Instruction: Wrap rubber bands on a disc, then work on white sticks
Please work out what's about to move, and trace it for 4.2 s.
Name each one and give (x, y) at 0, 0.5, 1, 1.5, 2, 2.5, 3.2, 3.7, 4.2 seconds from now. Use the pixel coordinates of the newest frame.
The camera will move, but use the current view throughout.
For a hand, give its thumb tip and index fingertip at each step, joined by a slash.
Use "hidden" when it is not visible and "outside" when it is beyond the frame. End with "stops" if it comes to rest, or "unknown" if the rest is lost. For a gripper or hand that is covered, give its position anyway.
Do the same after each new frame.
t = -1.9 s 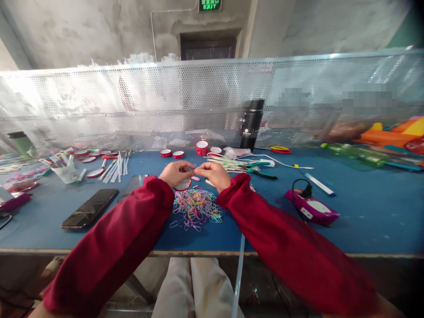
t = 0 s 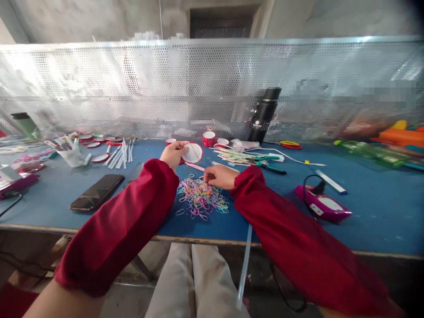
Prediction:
white disc with red rim: (192, 153) (191, 153) (190, 159) (189, 156) (197, 169) (191, 164) (197, 158) (203, 161) (195, 152)
left hand: (190, 149)/(187, 146) (191, 149)/(187, 145) (189, 155)/(187, 149) (189, 151)/(190, 148) (209, 165)/(205, 162) (202, 161)/(200, 160) (199, 160)/(194, 147) (203, 160)/(202, 159) (193, 153)/(190, 152)
right hand: (210, 182)/(206, 183) (217, 182)/(216, 182) (217, 181)/(213, 181) (220, 185)/(218, 184) (205, 166)/(206, 167) (207, 160)/(208, 164) (201, 176)/(206, 145) (197, 177)/(203, 149) (208, 157)/(209, 144)

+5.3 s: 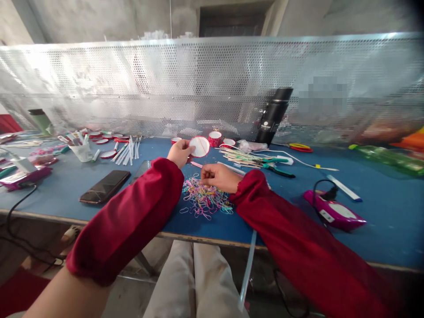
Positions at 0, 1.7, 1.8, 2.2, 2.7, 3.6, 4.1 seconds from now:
right hand: (197, 184)/(204, 181) (222, 151)/(224, 147) (223, 151)/(224, 147) (220, 163)/(211, 165) (188, 213)/(180, 197) (203, 190)/(200, 177) (193, 203)/(188, 184)

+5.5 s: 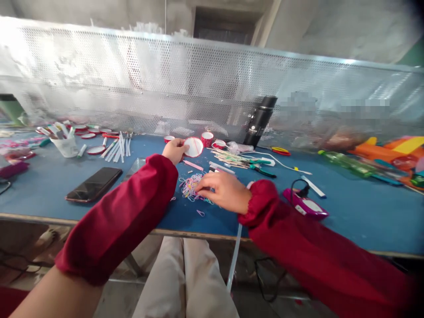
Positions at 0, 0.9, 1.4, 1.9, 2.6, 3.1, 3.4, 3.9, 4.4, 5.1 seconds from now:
white disc with red rim: (193, 147) (195, 155) (204, 163) (200, 165) (196, 162) (199, 160) (198, 155) (201, 164) stops
thin pink rubber band: hidden (207, 153) (207, 154) (204, 157) (202, 155) (211, 159) (206, 159) (206, 164) hidden hidden
left hand: (190, 149)/(187, 148) (193, 154)/(191, 150) (203, 158)/(205, 157) (201, 157)/(200, 159) (197, 155)/(194, 158) (196, 157)/(191, 147) (195, 153)/(188, 147) (201, 160)/(195, 155) (203, 164)/(197, 159) (205, 159)/(197, 156)
right hand: (197, 193)/(193, 194) (210, 151)/(210, 152) (210, 153)/(209, 154) (207, 159)/(207, 163) (206, 156)/(195, 156) (200, 171)/(210, 145) (195, 173)/(205, 149) (192, 175)/(201, 153) (192, 179)/(200, 158) (194, 176)/(198, 153)

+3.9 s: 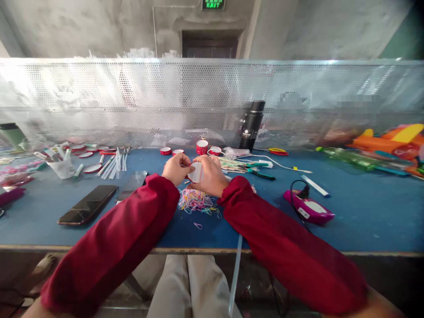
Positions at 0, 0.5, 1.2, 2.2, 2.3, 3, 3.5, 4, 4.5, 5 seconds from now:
white disc with red rim: (195, 172) (196, 175) (196, 172) (202, 173) (202, 173) (195, 160) (193, 157) (196, 160) (199, 164) (197, 165)
left hand: (194, 169)/(188, 164) (197, 173)/(190, 168) (198, 168)/(190, 165) (204, 170)/(190, 168) (204, 170)/(190, 168) (192, 158)/(183, 159) (190, 161)/(182, 156) (192, 163)/(184, 156) (195, 166)/(186, 156) (188, 159)/(187, 154)
right hand: (186, 185)/(194, 162) (187, 188)/(194, 166) (189, 185)/(191, 162) (196, 190)/(196, 165) (195, 190)/(197, 164) (193, 172)/(191, 170) (194, 170)/(196, 172) (207, 158)/(204, 152) (207, 162)/(202, 154) (206, 163)/(200, 155)

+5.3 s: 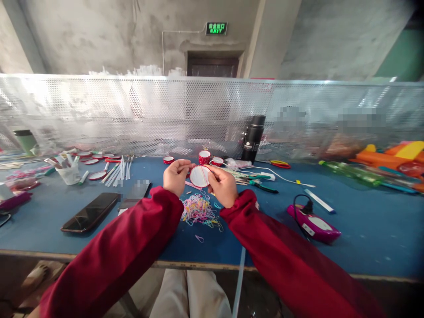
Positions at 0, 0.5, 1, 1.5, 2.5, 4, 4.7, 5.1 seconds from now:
left hand: (190, 167)/(191, 162) (190, 166)/(191, 161) (191, 167)/(192, 161) (195, 173)/(197, 167) (201, 169)/(200, 178) stops
right hand: (208, 174)/(203, 166) (208, 174)/(202, 167) (208, 174)/(203, 165) (210, 173)/(205, 165) (213, 169)/(208, 172) (215, 167)/(211, 172) stops

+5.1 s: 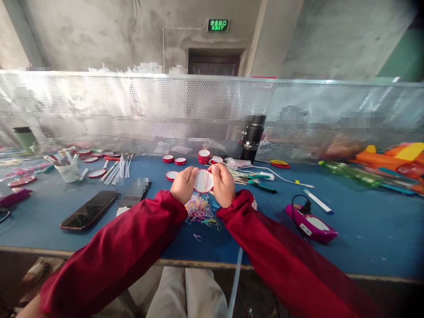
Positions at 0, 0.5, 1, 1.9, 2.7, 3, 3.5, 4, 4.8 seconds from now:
white disc with red rim: (203, 181) (202, 177) (195, 173) (198, 176) (204, 183) (205, 183) (204, 184) (196, 175) (196, 175)
left hand: (198, 168)/(197, 179) (194, 166)/(194, 176) (187, 162)/(187, 172) (191, 165)/(191, 175) (198, 167)/(204, 172) (197, 168)/(203, 172) (197, 168)/(202, 172) (186, 161)/(192, 164) (187, 162)/(193, 166)
right hand: (214, 166)/(209, 172) (215, 165)/(207, 167) (197, 183)/(198, 164) (204, 174)/(203, 163) (211, 168)/(207, 172) (212, 168)/(208, 173) (212, 167)/(208, 172) (197, 186)/(198, 166) (198, 185)/(198, 166)

